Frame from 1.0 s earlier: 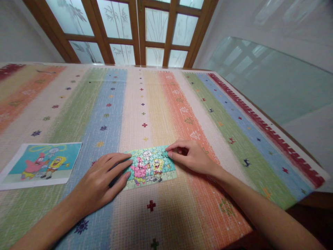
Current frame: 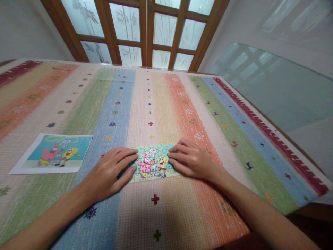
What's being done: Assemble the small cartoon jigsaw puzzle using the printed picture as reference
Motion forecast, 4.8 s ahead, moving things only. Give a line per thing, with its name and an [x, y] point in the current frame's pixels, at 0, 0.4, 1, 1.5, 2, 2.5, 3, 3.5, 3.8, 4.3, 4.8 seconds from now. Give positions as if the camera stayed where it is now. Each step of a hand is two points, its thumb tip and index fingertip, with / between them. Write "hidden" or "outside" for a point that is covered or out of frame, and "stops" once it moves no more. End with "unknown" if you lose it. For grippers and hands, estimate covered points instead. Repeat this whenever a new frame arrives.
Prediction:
left hand: [133, 167]/[140, 158] [137, 178]/[135, 143] [139, 178]/[132, 139] [140, 176]/[149, 155] [144, 173]/[157, 155] [137, 175]/[140, 144] [139, 180]/[139, 145] [134, 176]/[136, 145] [133, 180]/[136, 145] [133, 181]/[135, 145] [133, 181]/[134, 142]
right hand: [171, 162]/[166, 162] [175, 181]/[166, 142] [174, 177]/[165, 141] [169, 175]/[158, 157] [161, 174]/[149, 155] [176, 177]/[167, 144] [178, 178]/[168, 144] [178, 177]/[168, 147] [179, 177]/[167, 147] stops

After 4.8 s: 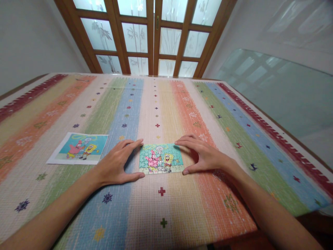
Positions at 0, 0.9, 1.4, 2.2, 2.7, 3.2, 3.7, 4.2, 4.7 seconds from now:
left hand: [142, 175]/[144, 140] [142, 174]/[144, 141] [143, 174]/[144, 143] [142, 174]/[145, 144] [142, 174]/[145, 145] [141, 170]/[148, 159] [141, 171]/[148, 160] [141, 170]/[149, 160] [142, 173]/[151, 162]
right hand: [185, 175]/[172, 147] [184, 176]/[171, 147] [182, 175]/[172, 148] [182, 174]/[173, 149] [182, 174]/[173, 151] [182, 174]/[176, 154] [181, 170]/[175, 156] [180, 165]/[173, 155] [182, 175]/[171, 161]

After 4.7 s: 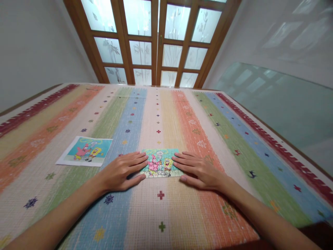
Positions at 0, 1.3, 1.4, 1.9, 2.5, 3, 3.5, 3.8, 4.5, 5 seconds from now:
printed cartoon reference picture: [86, 151] [86, 151] [86, 151] [86, 151] [86, 151] [86, 151] [95, 153] [108, 139] [160, 132] [160, 134]
left hand: [142, 176]/[152, 166] [142, 178]/[152, 165] [142, 178]/[152, 165] [143, 178]/[152, 165] [146, 176]/[156, 162] [100, 132]/[90, 128] [95, 140]/[84, 141] [98, 125]/[90, 126] [148, 126]/[142, 121] [147, 132]/[143, 125]
right hand: [181, 179]/[170, 165] [184, 178]/[175, 166] [184, 180]/[174, 166] [184, 180]/[174, 166] [183, 176]/[173, 166] [186, 170]/[176, 162] [188, 167]/[178, 163] [184, 154]/[178, 149] [171, 130]/[175, 138] [172, 134]/[176, 138]

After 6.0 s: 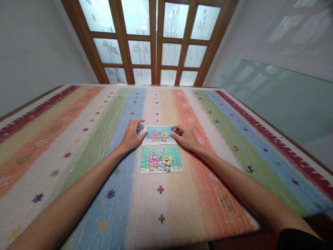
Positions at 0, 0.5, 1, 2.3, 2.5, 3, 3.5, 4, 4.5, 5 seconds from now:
cartoon jigsaw puzzle: [161, 159] [161, 159] [161, 159] [161, 159] [161, 159] [161, 159] [161, 160] [171, 161] [203, 147] [205, 132]
left hand: [146, 133]/[145, 123] [147, 134]/[147, 131] [145, 139]/[148, 130] [143, 169]/[149, 157] [143, 169]/[150, 156] [149, 162]/[153, 155] [135, 150]/[139, 153] [136, 151]/[139, 156] [137, 152]/[140, 158] [141, 154]/[146, 154]
right hand: [171, 134]/[171, 130] [171, 136]/[169, 135] [174, 140]/[170, 129] [176, 171]/[170, 159] [175, 175]/[168, 161] [170, 174]/[162, 163] [140, 185]/[142, 160] [156, 184]/[154, 162] [192, 162]/[186, 147] [196, 143]/[189, 132]

